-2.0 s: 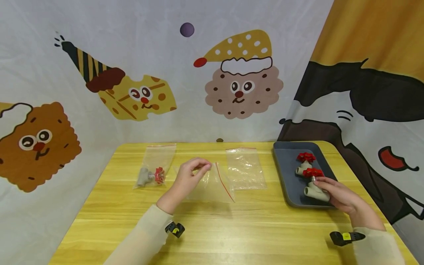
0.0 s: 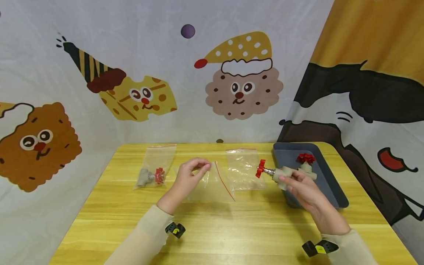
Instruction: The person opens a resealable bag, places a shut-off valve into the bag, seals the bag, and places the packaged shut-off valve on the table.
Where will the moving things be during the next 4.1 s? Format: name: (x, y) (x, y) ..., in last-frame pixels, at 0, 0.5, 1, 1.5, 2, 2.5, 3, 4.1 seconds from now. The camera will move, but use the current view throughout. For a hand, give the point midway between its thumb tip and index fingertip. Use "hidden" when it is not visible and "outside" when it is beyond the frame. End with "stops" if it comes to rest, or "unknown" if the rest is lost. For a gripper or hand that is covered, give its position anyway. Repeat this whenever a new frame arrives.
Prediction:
grey shut-off valve with red handwheel: (277, 174) (258, 176) (248, 173) (241, 175) (236, 181) (234, 182) (231, 179) (221, 184)
clear resealable bag with red strip: (209, 185) (208, 179) (206, 176) (204, 176) (203, 175) (208, 181) (207, 180) (210, 183)
left hand: (212, 166) (213, 166) (215, 166) (216, 167) (214, 165) (219, 168) (223, 171) (224, 172)
right hand: (282, 174) (265, 180) (253, 181) (244, 184) (241, 191) (238, 185) (235, 180) (224, 184)

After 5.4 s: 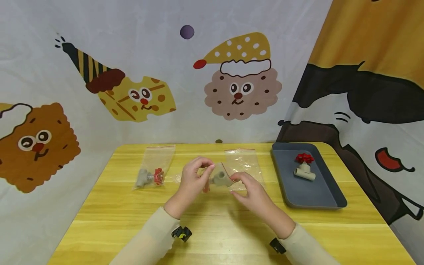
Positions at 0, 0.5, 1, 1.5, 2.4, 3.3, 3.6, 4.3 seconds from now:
grey shut-off valve with red handwheel: (217, 179) (218, 182) (214, 184) (214, 190) (217, 186) (213, 191) stops
clear resealable bag with red strip: (209, 180) (211, 182) (214, 183) (214, 185) (217, 184) (214, 186) stops
left hand: (215, 167) (213, 167) (207, 162) (209, 163) (209, 166) (214, 168) stops
right hand: (231, 187) (237, 188) (243, 178) (244, 181) (246, 180) (221, 172) (218, 172) (218, 171)

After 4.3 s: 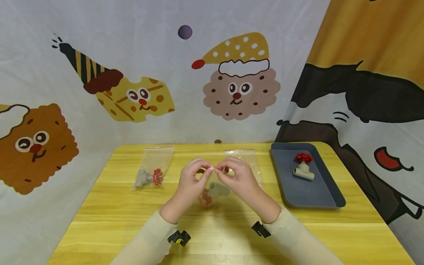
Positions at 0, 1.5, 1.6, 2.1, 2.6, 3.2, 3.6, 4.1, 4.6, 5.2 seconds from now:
left hand: (216, 170) (212, 169) (212, 170) (210, 168) (208, 166) (204, 166) (202, 164) stops
right hand: (216, 172) (222, 178) (223, 178) (226, 179) (230, 180) (233, 182) (235, 183) (239, 184) (241, 185) (244, 187)

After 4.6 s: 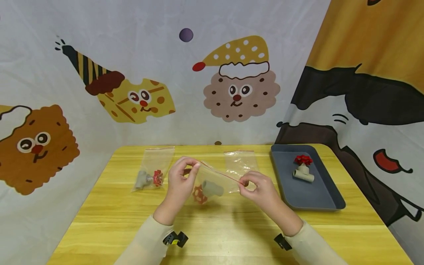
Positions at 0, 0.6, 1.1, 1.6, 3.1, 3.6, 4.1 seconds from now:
clear resealable bag with red strip: (211, 186) (212, 187) (212, 188) (206, 184) (210, 187) (211, 182) (206, 175)
left hand: (201, 165) (201, 165) (204, 167) (202, 165) (207, 168) (210, 161) (199, 148)
right hand: (241, 186) (244, 188) (245, 190) (266, 182) unknown

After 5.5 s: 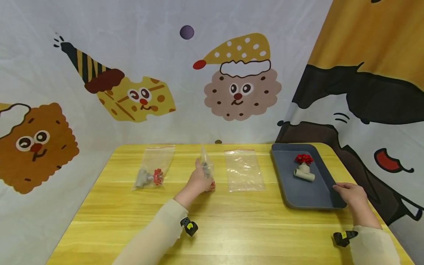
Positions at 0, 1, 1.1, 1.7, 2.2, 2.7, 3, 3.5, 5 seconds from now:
grey shut-off valve with red handwheel: (207, 175) (202, 176) (202, 175) (201, 175) (200, 175) (200, 175) (202, 175) (203, 172) (201, 170)
clear resealable bag with red strip: (207, 168) (200, 168) (197, 171) (195, 171) (194, 171) (194, 171) (194, 171) (195, 169) (194, 167)
left hand: (205, 168) (193, 170) (191, 170) (183, 162) (183, 162) (187, 168) (203, 170) (206, 177) (229, 174)

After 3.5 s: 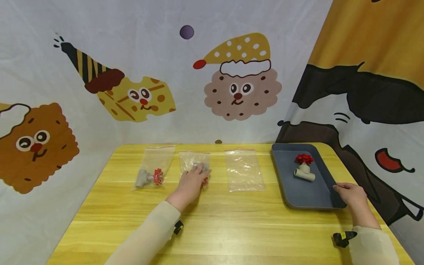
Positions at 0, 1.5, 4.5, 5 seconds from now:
clear resealable bag with red strip: (245, 171) (245, 171) (209, 177) (203, 175)
left hand: (206, 176) (229, 174) (208, 156) (201, 152)

